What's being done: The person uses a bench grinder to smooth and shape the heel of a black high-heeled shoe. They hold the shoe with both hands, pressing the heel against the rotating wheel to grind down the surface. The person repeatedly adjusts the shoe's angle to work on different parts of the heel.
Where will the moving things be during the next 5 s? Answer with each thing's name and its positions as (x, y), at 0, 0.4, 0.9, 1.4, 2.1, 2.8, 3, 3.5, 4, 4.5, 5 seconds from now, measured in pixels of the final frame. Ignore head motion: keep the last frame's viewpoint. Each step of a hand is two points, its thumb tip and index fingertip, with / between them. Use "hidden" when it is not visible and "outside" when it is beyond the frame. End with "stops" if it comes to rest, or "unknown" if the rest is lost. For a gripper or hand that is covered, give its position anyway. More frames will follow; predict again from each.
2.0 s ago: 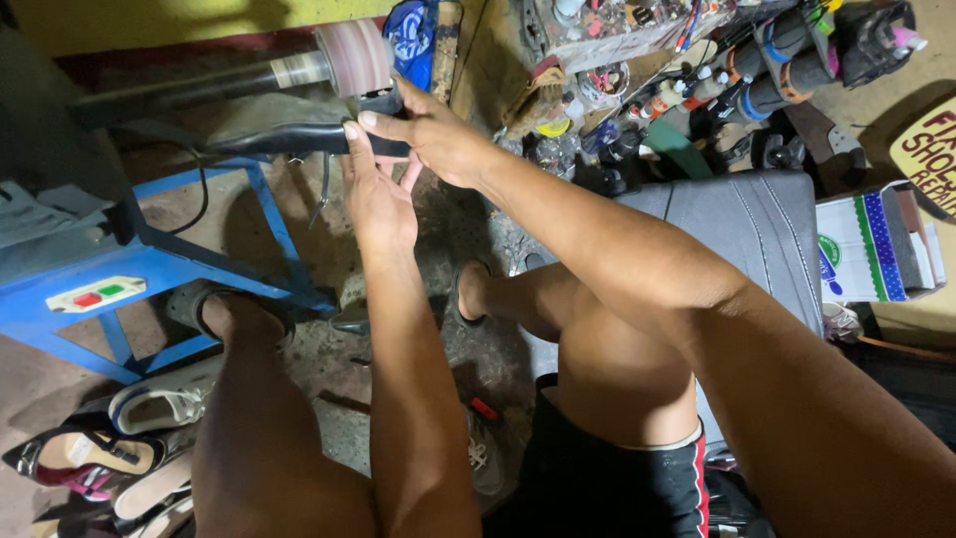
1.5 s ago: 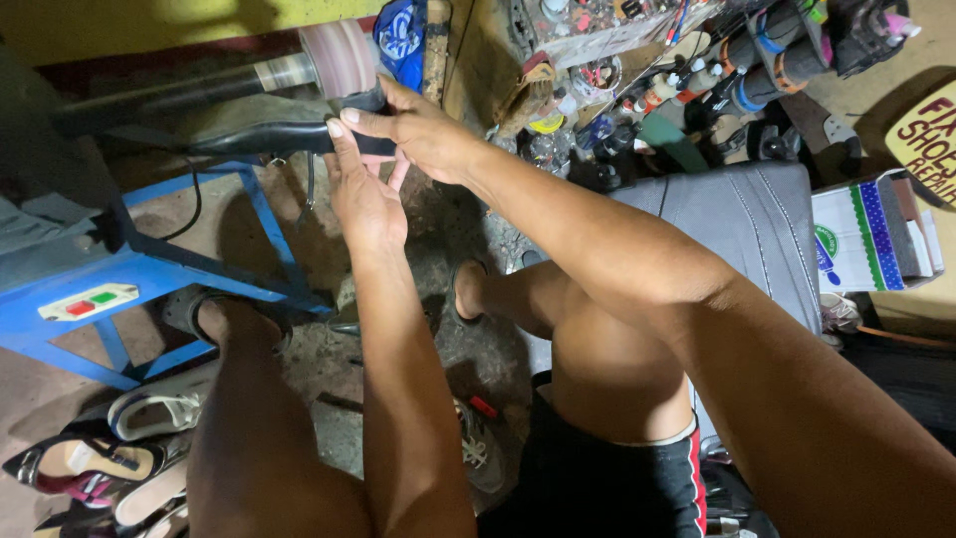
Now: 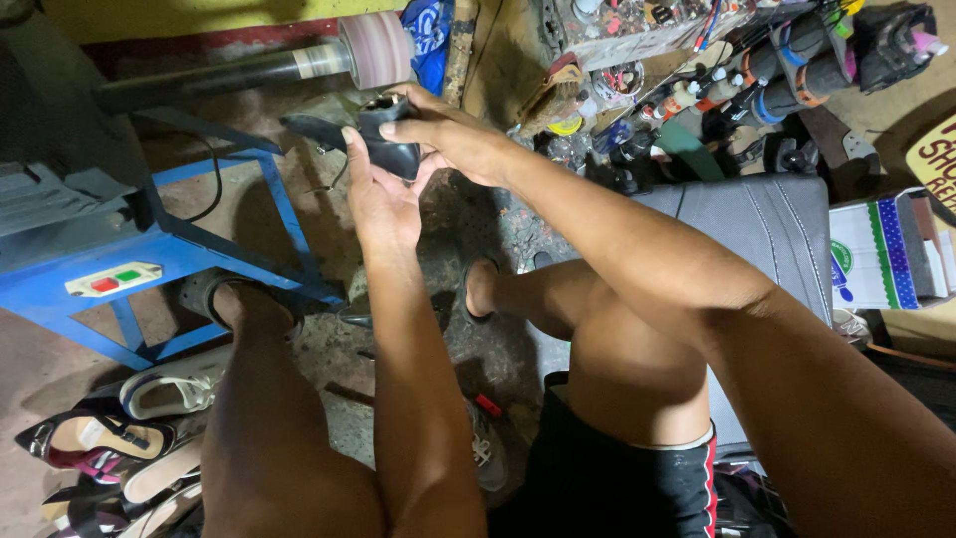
black high-heeled shoe: (366, 134) (385, 135) (387, 122) (384, 119) (386, 120) (386, 117) (386, 116) (389, 114) stops
left hand: (345, 137)/(382, 118) (352, 135)/(396, 126) (355, 126)/(388, 113) (353, 123)/(387, 113) (355, 119)/(384, 108) (352, 116)/(371, 103) (353, 116)/(372, 104) (356, 118)/(369, 105) (370, 129)/(377, 114) (363, 122)/(369, 111) (369, 120)/(360, 98)
right hand: (392, 137)/(376, 105) (386, 137)/(381, 103) (377, 115)/(395, 87) (374, 110)/(392, 94) (378, 107)/(395, 98) (376, 103)/(387, 85) (379, 106)/(393, 81) (378, 100)/(388, 77) (395, 144)/(396, 91) (392, 150)/(398, 98) (384, 115)/(396, 75)

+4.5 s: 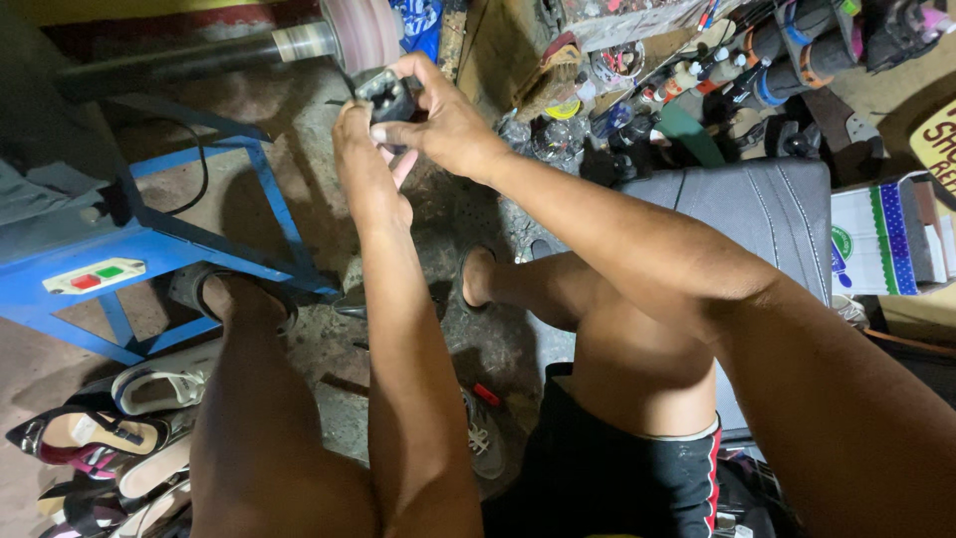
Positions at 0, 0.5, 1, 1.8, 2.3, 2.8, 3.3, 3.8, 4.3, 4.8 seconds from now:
black high-heeled shoe: (382, 99) (384, 96) (384, 92) (380, 98) (393, 91) (394, 83) (397, 81) (397, 82) (400, 81) (404, 77)
left hand: (353, 107)/(359, 96) (358, 105)/(349, 81) (355, 101)/(346, 82) (409, 128)/(349, 86) (395, 114)/(352, 86) (391, 104)/(357, 81) (395, 102)/(356, 78) (397, 105)/(364, 79) (388, 120)/(366, 88) (383, 114)/(364, 87)
right hand: (383, 137)/(388, 82) (375, 100)/(386, 57) (371, 93)/(383, 63) (373, 104)/(385, 67) (375, 111)/(386, 78) (377, 99)/(397, 72) (383, 99)/(402, 71) (381, 98)/(402, 66) (387, 115)/(389, 88) (381, 110)/(390, 82)

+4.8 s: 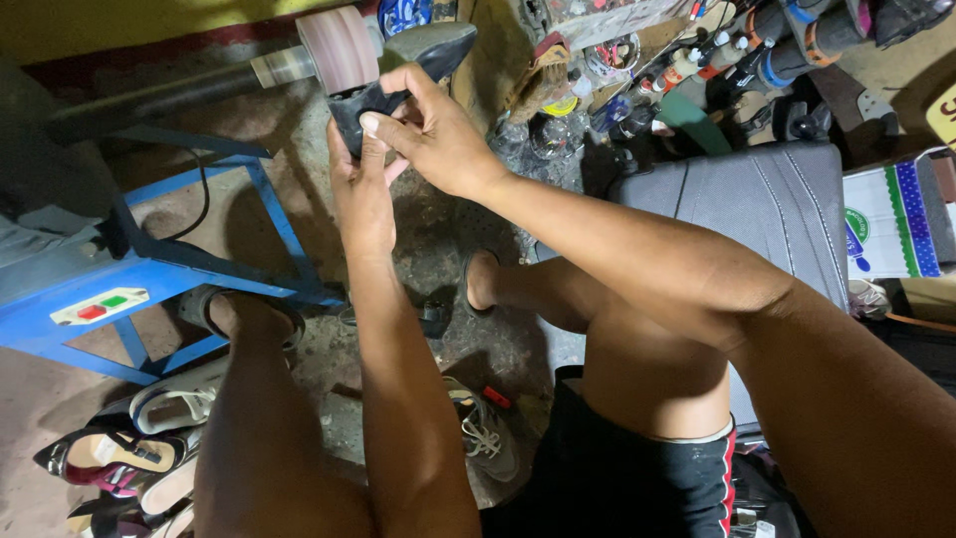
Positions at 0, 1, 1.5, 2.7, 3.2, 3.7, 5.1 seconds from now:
black high-heeled shoe: (391, 90) (405, 85) (407, 83) (402, 83) (414, 84) (397, 98) (375, 113)
left hand: (373, 127)/(353, 101) (385, 131)/(360, 101) (389, 127)/(367, 98) (392, 126)/(365, 93) (408, 146)/(371, 101) (358, 140)/(365, 119) (358, 131)/(341, 97)
right hand: (370, 125)/(377, 95) (385, 131)/(395, 95) (385, 125)/(395, 93) (387, 128)/(397, 92) (402, 147)/(403, 108) (404, 170)/(398, 129) (374, 130)/(376, 92)

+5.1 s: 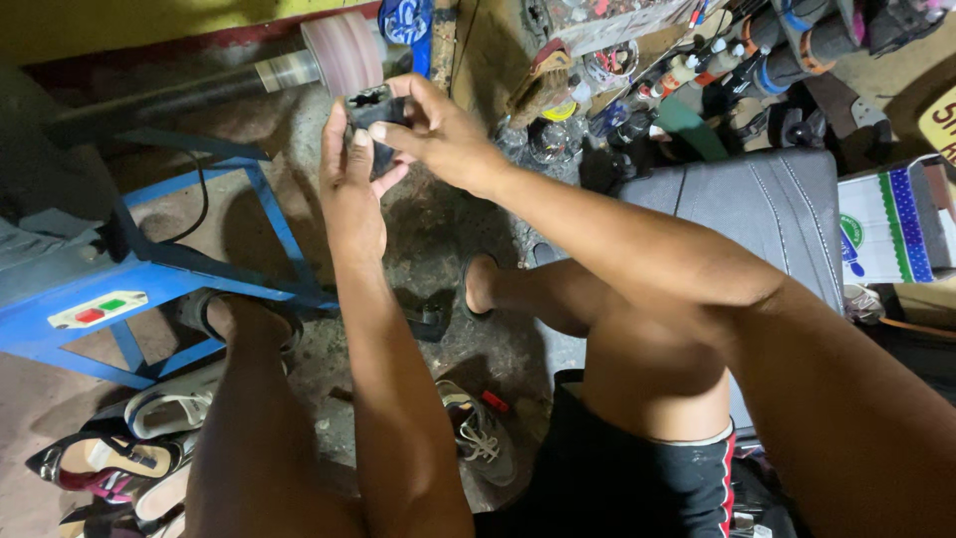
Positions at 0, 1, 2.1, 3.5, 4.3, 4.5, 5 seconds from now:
black high-heeled shoe: (376, 117) (374, 113) (363, 127) (344, 130) (330, 116) (327, 117) (322, 128)
left hand: (360, 135)/(342, 101) (365, 119)/(345, 90) (336, 141)/(365, 122) (349, 162)/(341, 133) (361, 122)/(335, 114) (363, 129)/(323, 118) (360, 142)/(332, 134)
right hand: (376, 134)/(378, 96) (386, 112)/(382, 86) (370, 121)/(373, 104) (394, 151)/(362, 104) (391, 108)/(374, 83) (394, 113)/(377, 74) (392, 127)/(377, 68)

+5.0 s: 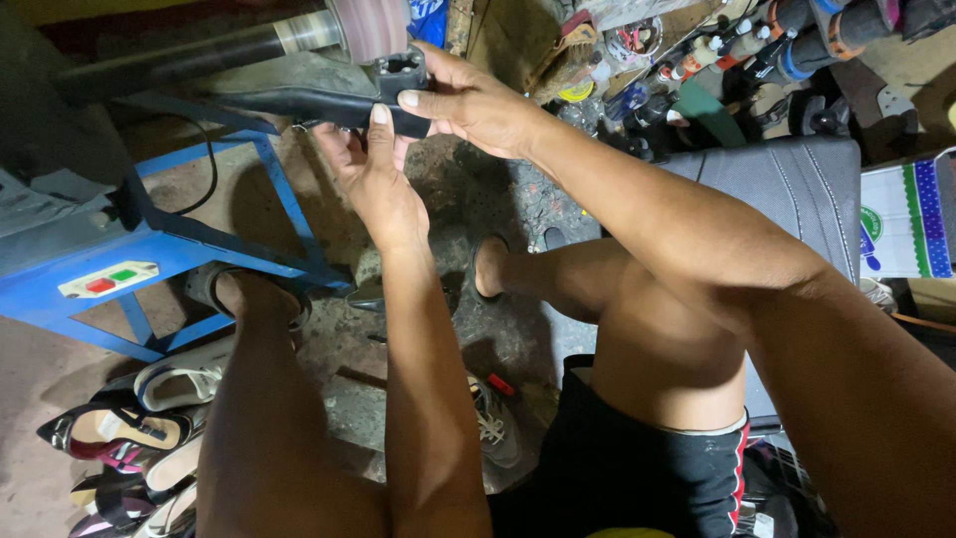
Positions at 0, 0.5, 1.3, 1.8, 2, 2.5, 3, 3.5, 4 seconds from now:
black high-heeled shoe: (336, 99) (334, 101) (330, 95) (346, 105) (376, 118) (379, 89) (385, 80) (384, 81) (370, 178)
left hand: (376, 114)/(347, 106) (371, 119)/(342, 106) (346, 109)/(320, 96) (335, 117)/(344, 106) (346, 121)/(369, 107) (365, 114)/(351, 83) (355, 112)/(344, 85) (355, 113)/(347, 81) (360, 161)/(335, 148)
right hand: (409, 100)/(393, 37) (401, 104)/(386, 48) (377, 95)/(361, 65) (390, 121)/(369, 82) (397, 134)/(376, 82) (385, 91)/(389, 68) (374, 88)/(377, 70) (383, 91)/(387, 77) (426, 205)/(436, 192)

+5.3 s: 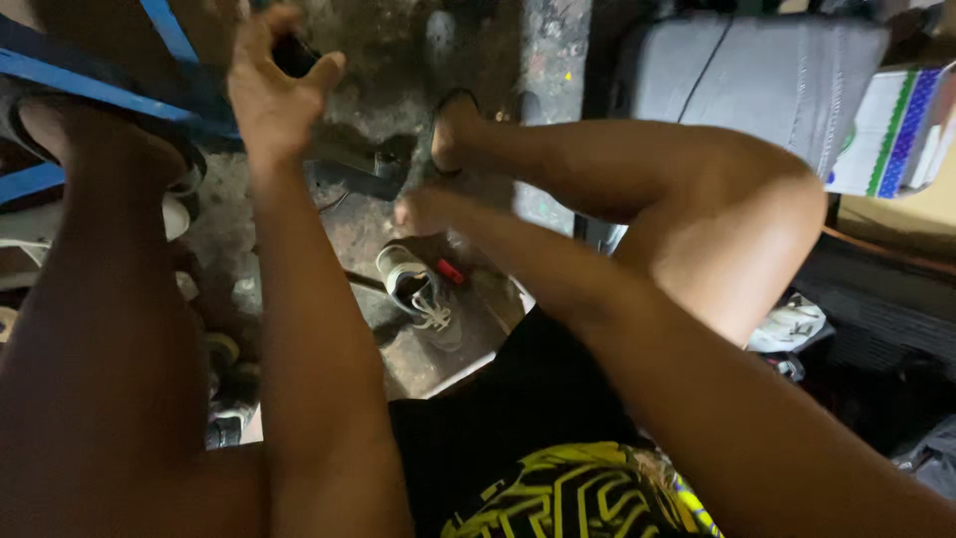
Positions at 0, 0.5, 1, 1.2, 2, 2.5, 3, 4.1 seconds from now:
black high-heeled shoe: (294, 54) (298, 115) (308, 125) (364, 127) stops
small black square rubber piece: (530, 108) (530, 108) (533, 110) (516, 109) outside outside outside outside
left hand: (335, 58)/(294, 14) (343, 161)/(329, 146) (274, 169)/(263, 189) (283, 154)/(258, 138) outside outside outside outside
right hand: (417, 245)/(418, 219) (527, 48)/(537, 21) (521, 120)/(536, 74) (511, 117)/(525, 80) outside outside outside outside

